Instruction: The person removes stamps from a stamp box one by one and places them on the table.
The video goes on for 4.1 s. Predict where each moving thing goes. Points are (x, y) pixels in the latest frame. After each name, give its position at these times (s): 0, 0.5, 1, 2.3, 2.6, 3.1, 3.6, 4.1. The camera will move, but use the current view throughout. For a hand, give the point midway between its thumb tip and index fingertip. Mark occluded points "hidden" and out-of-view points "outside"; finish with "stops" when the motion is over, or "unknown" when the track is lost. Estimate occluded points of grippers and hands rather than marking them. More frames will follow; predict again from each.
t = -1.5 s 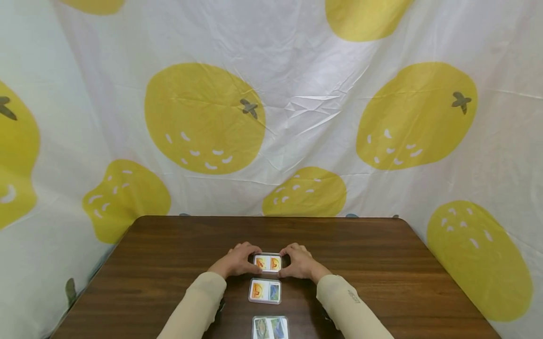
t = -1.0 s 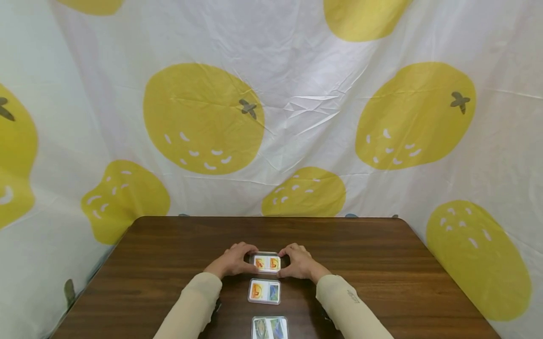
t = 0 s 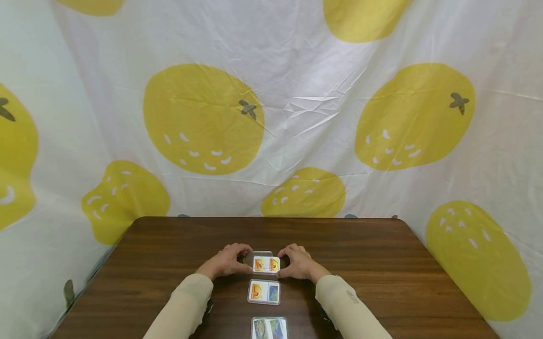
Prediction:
clear plastic stamp box lid: (258, 260) (255, 259) (245, 258) (212, 258) (205, 261) (200, 264) (198, 266) (197, 268)
left hand: (257, 256) (254, 255) (245, 254) (213, 255) (207, 257) (202, 260) stops

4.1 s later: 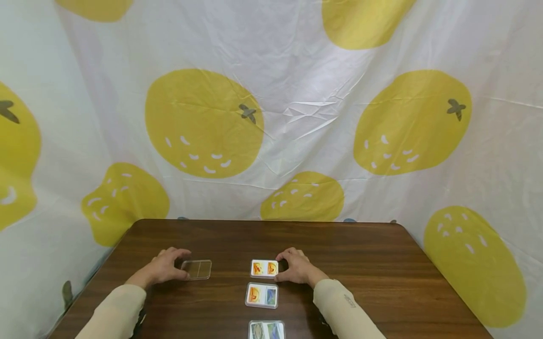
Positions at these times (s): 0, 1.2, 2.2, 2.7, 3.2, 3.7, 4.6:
left hand: (198, 260) (230, 250) (254, 252) (257, 253) (260, 255) stops

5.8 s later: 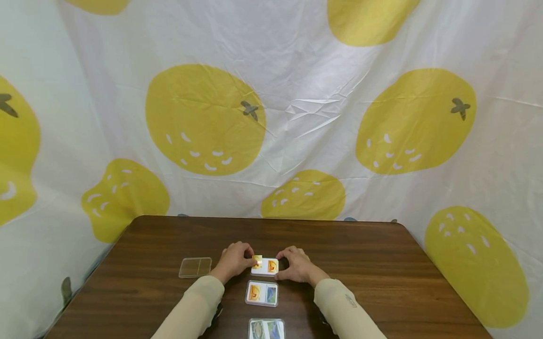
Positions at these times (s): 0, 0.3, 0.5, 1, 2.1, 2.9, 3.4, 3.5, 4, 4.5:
orange and yellow stamp: (257, 262) (258, 261) (258, 259) (257, 257) (245, 262) (244, 264) stops
left hand: (259, 255) (259, 254) (260, 252) (258, 251) (247, 255) (246, 258) (245, 260) (245, 260) (244, 257) (244, 255)

